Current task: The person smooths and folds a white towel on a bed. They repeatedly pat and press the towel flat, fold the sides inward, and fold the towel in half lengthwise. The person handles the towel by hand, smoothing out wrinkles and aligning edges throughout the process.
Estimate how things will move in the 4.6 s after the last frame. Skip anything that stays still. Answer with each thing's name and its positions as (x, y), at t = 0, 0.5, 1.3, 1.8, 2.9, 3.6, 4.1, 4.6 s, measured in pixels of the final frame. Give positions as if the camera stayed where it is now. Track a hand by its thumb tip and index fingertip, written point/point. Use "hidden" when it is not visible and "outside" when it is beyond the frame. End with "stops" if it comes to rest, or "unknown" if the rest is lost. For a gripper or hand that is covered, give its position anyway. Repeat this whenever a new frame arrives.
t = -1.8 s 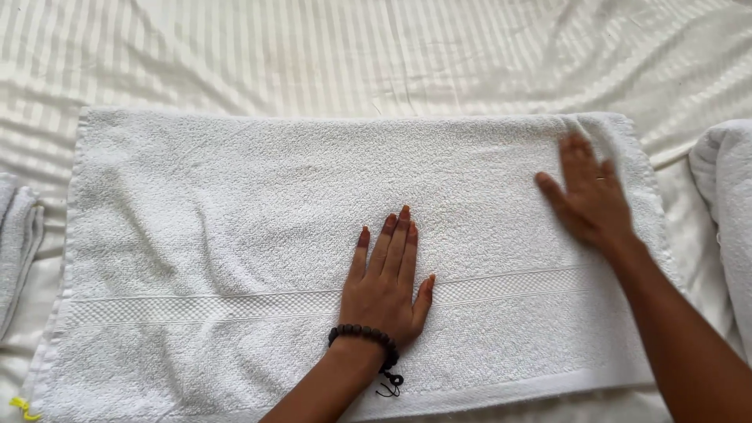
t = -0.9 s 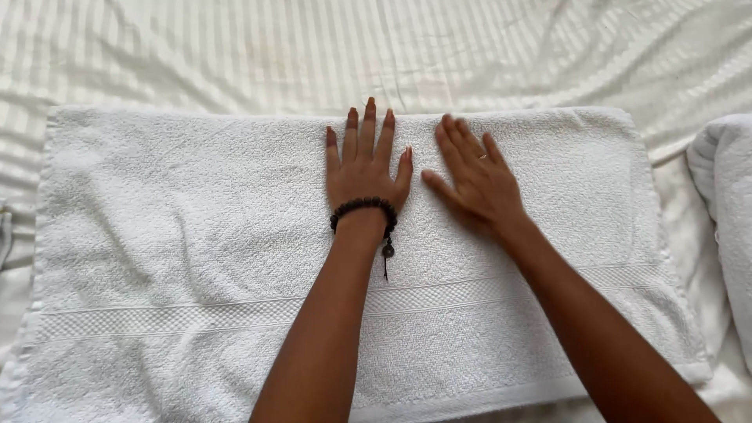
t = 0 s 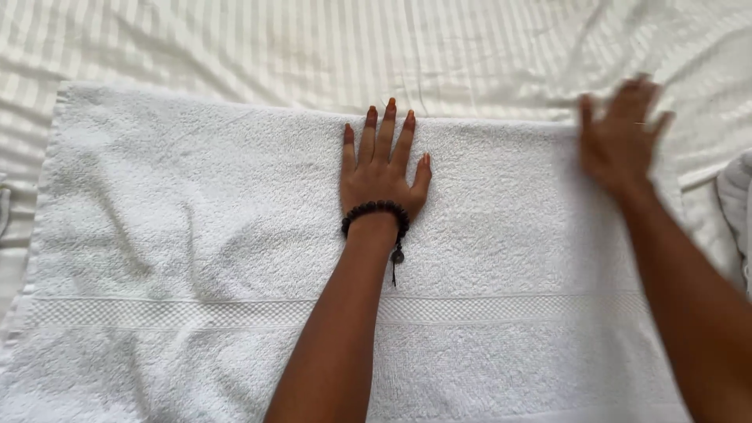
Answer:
white towel with checkered band: (358, 261) (355, 259) (341, 259) stops
right hand: (576, 105)/(620, 82) (428, 165)/(453, 120) (584, 119)/(634, 109) (477, 194)/(501, 145) (559, 262)/(586, 219) (567, 231)/(619, 198) (520, 203)/(555, 154) (621, 188)/(671, 172)

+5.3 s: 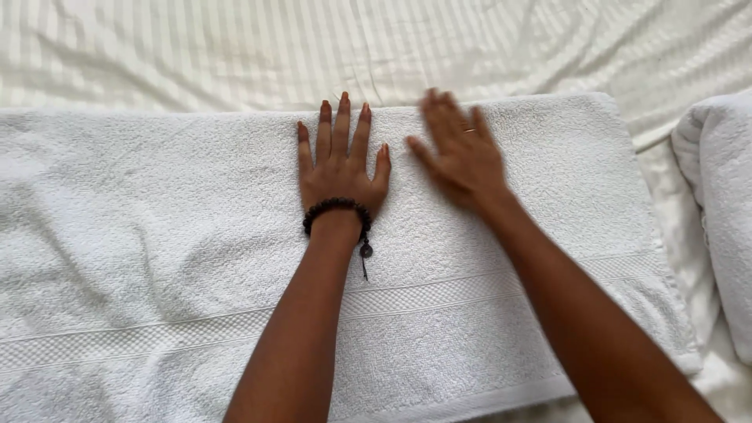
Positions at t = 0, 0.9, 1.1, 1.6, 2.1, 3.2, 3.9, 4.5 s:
white towel with checkered band: (317, 258) (311, 260) (311, 259) (309, 261) (309, 264) stops
left hand: (384, 151)/(364, 106) (382, 149)/(361, 105) (382, 150)/(360, 106) (381, 151)/(360, 107) (379, 154)/(356, 109) (391, 318)/(379, 263) stops
right hand: (408, 150)/(423, 100) (428, 166)/(468, 117) (416, 194)/(442, 139) (606, 186)/(654, 178) (399, 333)/(420, 259) (421, 351)/(432, 280) (653, 300)/(683, 269) (563, 268)/(609, 247)

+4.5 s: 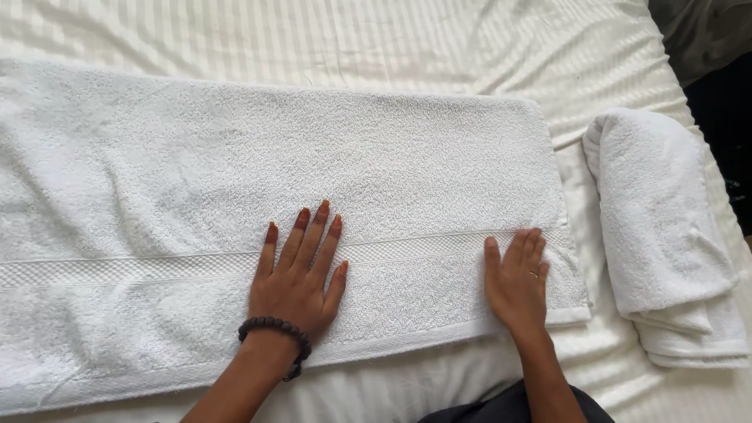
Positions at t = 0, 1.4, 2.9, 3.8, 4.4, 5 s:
left hand: (342, 267)/(338, 219) (341, 262)/(335, 214) (338, 262)/(332, 213) (339, 261)/(327, 211) stops
right hand: (489, 243)/(528, 230) (530, 245)/(575, 255) (536, 251)/(594, 275) (474, 246)/(524, 233) (394, 254)/(452, 214) (509, 233)/(560, 226)

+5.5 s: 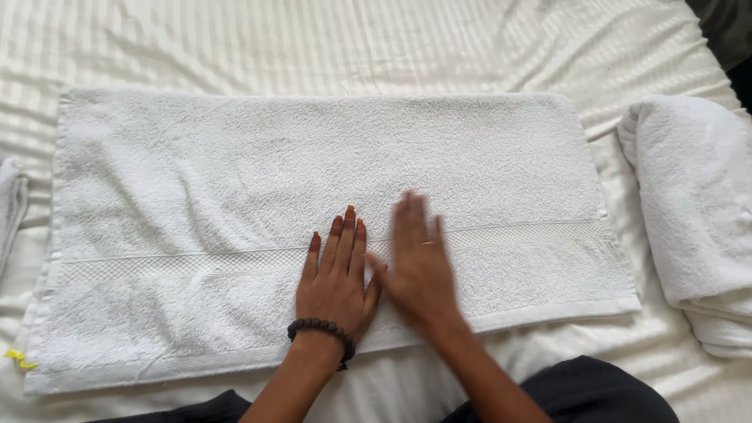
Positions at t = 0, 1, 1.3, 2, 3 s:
white towel with checkered band: (327, 221) (331, 229) (329, 230) (339, 226) (352, 228)
left hand: (377, 266)/(358, 221) (366, 269)/(357, 224) (365, 270)/(356, 225) (365, 273)/(355, 227) (84, 259)/(1, 253)
right hand: (376, 250)/(411, 201) (356, 263)/(369, 217) (356, 263)/(368, 218) (358, 266)/(372, 220) (356, 275)/(374, 225)

